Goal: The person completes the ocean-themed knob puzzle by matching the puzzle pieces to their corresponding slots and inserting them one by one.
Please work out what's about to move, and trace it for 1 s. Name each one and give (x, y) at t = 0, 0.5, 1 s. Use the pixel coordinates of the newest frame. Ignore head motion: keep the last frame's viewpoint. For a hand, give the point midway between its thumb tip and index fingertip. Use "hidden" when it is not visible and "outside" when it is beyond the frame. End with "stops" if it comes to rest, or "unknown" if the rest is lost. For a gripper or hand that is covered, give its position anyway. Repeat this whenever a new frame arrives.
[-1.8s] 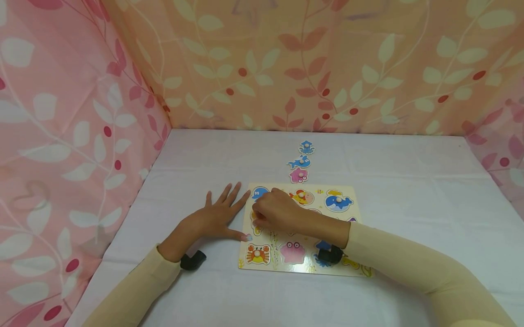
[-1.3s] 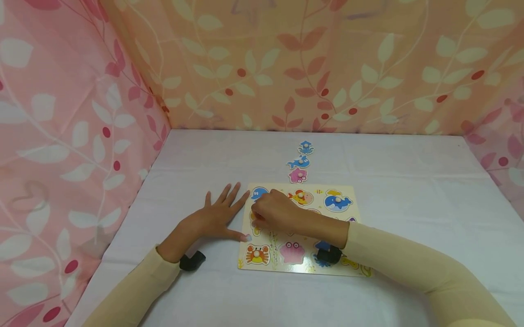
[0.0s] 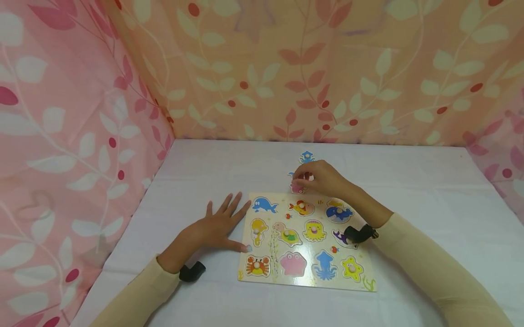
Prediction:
right hand: (293, 183) (306, 166) unknown

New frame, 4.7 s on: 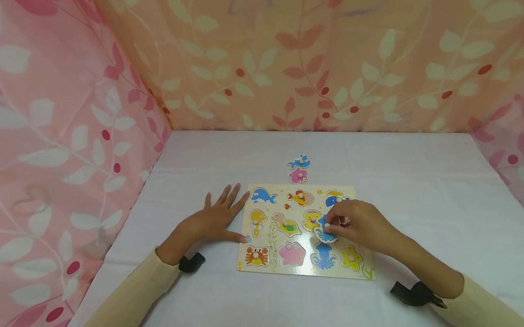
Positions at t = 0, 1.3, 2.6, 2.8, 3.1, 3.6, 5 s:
blue squid puzzle piece: (325, 231) (321, 253) stops
right hand: (325, 232) (321, 252) (321, 259) stops

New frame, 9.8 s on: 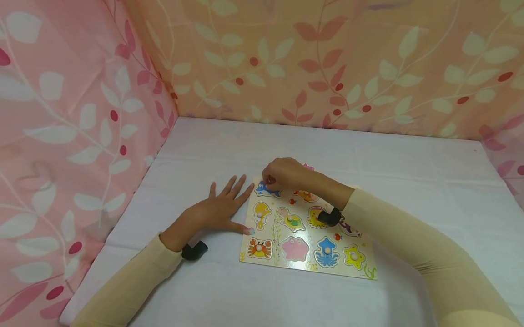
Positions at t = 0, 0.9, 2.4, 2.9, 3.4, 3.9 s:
right hand: (264, 187) (275, 172) (303, 169) stops

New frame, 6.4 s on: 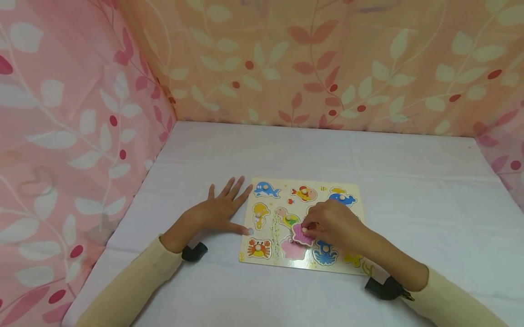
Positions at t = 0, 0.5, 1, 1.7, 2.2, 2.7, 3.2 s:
pink shell puzzle piece: (302, 234) (295, 243) (293, 246) (292, 248) (292, 248) (292, 248) hidden
right hand: (302, 236) (296, 244) (291, 247) stops

